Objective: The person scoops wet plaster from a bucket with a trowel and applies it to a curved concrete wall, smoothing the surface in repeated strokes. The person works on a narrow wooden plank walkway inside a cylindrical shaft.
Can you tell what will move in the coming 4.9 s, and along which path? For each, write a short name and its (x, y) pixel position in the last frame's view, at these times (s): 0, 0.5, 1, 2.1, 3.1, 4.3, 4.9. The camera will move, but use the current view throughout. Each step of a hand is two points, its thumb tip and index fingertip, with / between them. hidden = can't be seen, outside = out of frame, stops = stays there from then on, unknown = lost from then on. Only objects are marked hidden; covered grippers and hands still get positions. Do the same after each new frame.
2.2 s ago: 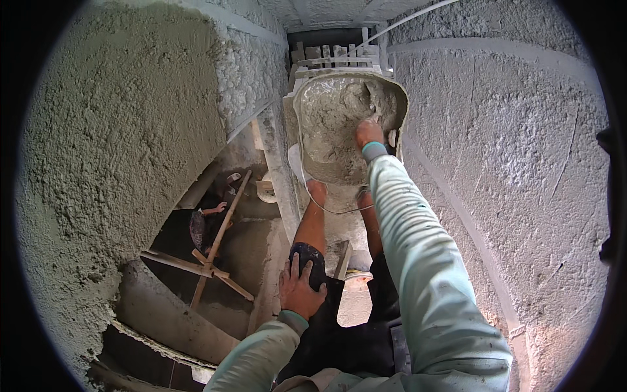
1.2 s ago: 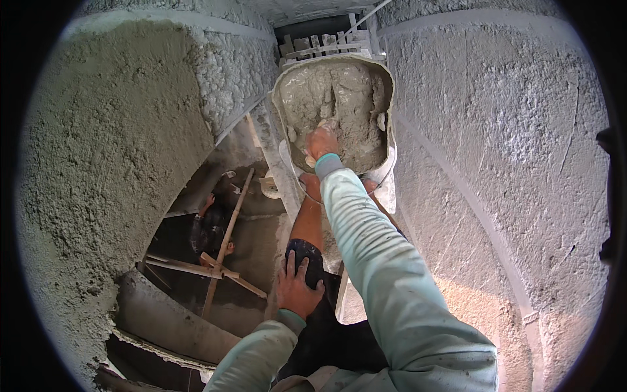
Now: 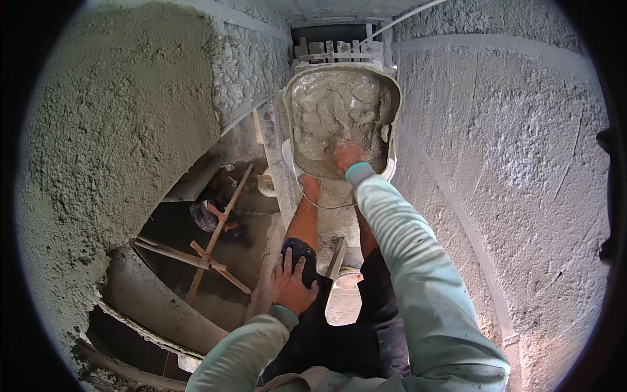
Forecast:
pointed trowel with wooden handle: (344, 133) (348, 144) (376, 133) (371, 131) (365, 154) (371, 120) (353, 144)
right hand: (336, 157)/(339, 151) (338, 152)/(341, 162) (370, 157)/(373, 152) (358, 147)/(367, 148) (343, 174)/(349, 171) (349, 134)/(353, 135) (325, 155)/(332, 155)

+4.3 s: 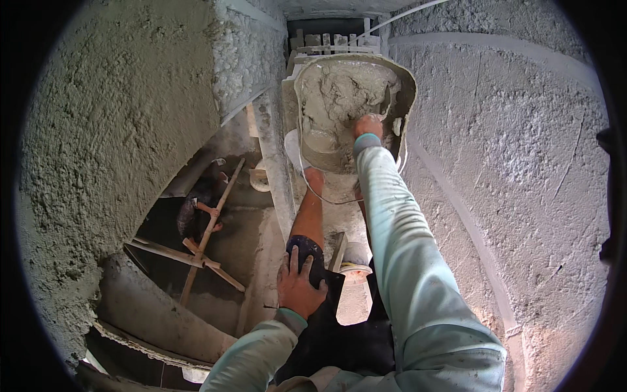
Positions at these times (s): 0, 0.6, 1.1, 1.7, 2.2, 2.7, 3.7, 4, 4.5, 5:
pointed trowel with wooden handle: (378, 114) (358, 137) (342, 129) (361, 116) (370, 116) (379, 136) (380, 160) (347, 143) (382, 166) (355, 142)
left hand: (321, 283)/(311, 258) (320, 281)/(309, 257) (321, 283)/(310, 258) (327, 280)/(314, 256) (329, 281)/(316, 257) (331, 281)/(317, 257) (335, 280)/(323, 256) (333, 281)/(321, 258) (328, 280)/(318, 256) (328, 283)/(318, 258)
right hand: (356, 127)/(358, 128) (330, 148)/(336, 148) (334, 146)/(338, 141) (357, 138)/(362, 137) (363, 129)/(366, 131) (364, 152)/(368, 153) (378, 188)/(380, 183) (326, 159)/(333, 156) (363, 179)/(370, 175) (330, 151)/(335, 151)

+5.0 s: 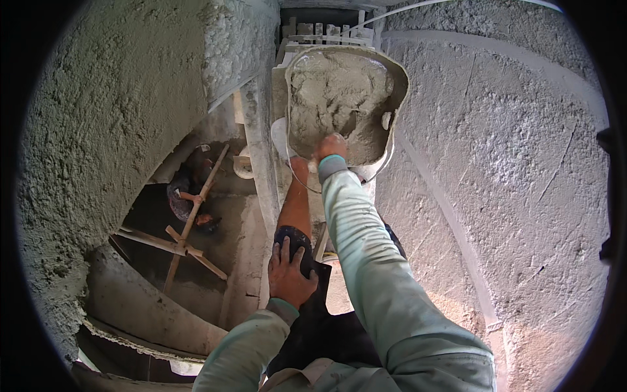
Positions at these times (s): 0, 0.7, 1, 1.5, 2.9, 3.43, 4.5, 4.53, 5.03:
pointed trowel with wooden handle: (343, 133) (330, 145) (328, 119) (357, 122) (320, 134) (373, 91) (347, 134) (345, 130) (363, 140)
right hand: (317, 141)/(322, 141) (309, 152)/(313, 149) (298, 134)/(306, 131) (325, 122)/(333, 124) (323, 138)/(328, 139) (353, 112)/(358, 113) (329, 148)/(338, 147) (328, 146)/(337, 144) (352, 150)/(353, 159)

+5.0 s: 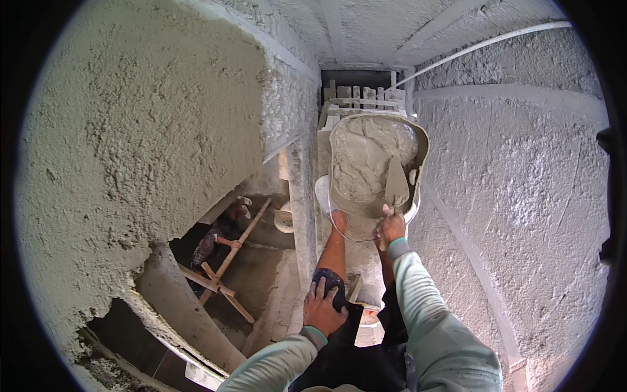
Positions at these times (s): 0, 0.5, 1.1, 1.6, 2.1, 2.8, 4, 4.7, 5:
pointed trowel with wooden handle: (395, 196) (366, 191) (382, 178) (340, 52) outside (388, 171) (362, 38) (349, 155) (397, 189)
left hand: (344, 310)/(337, 289) (343, 309)/(336, 289) (350, 302)/(339, 276) (339, 288)/(327, 263) (331, 286)/(318, 262) (333, 295)/(325, 271) (323, 283)/(315, 261) (336, 294)/(327, 271) (339, 300)/(331, 279)
right hand: (385, 205)/(386, 214) (362, 199)/(366, 206) (382, 199)/(377, 198) (337, 63)/(334, 65) (256, 15)/(273, 2) (373, 194)/(378, 195) (344, 49)/(349, 45) (347, 170)/(358, 164) (385, 203)/(390, 206)

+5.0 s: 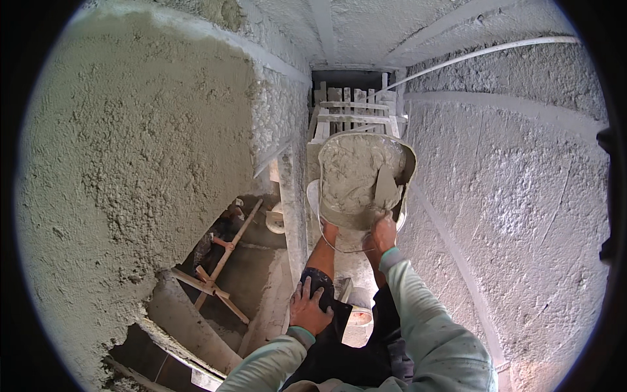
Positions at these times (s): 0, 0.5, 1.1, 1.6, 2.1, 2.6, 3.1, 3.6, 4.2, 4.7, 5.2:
pointed trowel with wooden handle: (385, 201) (353, 186) (340, 122) (260, 10) (282, 52) (266, 32) (245, 12) (225, 19) (283, 3) (259, 40) (234, 73)
left hand: (329, 309)/(322, 289) (327, 309)/(320, 289) (323, 299)/(315, 278) (315, 293)/(308, 275) (324, 296)/(316, 276) (325, 299)/(318, 280) (326, 299)/(317, 281) (329, 298)/(322, 282) stops
right hand: (373, 214)/(378, 216) (349, 192)/(354, 190) (339, 146)/(335, 141) (245, 31)/(268, 19) (270, 68)/(287, 66) (257, 42)/(260, 51) (236, 24)/(244, 31) (215, 37)/(227, 32) (249, 32)/(279, 16) (252, 50)/(253, 54) (248, 72)/(240, 90)

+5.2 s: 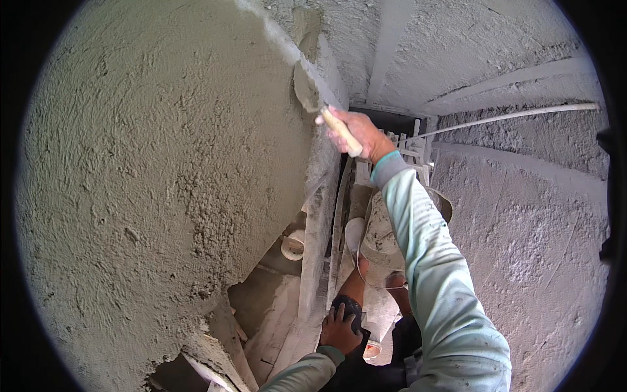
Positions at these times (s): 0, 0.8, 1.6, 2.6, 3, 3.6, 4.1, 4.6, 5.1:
pointed trowel with wooden handle: (317, 108) (381, 243) (408, 123) (399, 224) (392, 244) (335, 49) (402, 241) (381, 236) (413, 226)
right hand: (332, 111)/(319, 126) (373, 248)/(377, 249) (385, 127)/(391, 126) (393, 236)/(394, 236) (390, 251)/(393, 250) (315, 75)/(335, 71) (395, 246)/(400, 245) (381, 246)/(381, 246) (407, 243)/(410, 239)

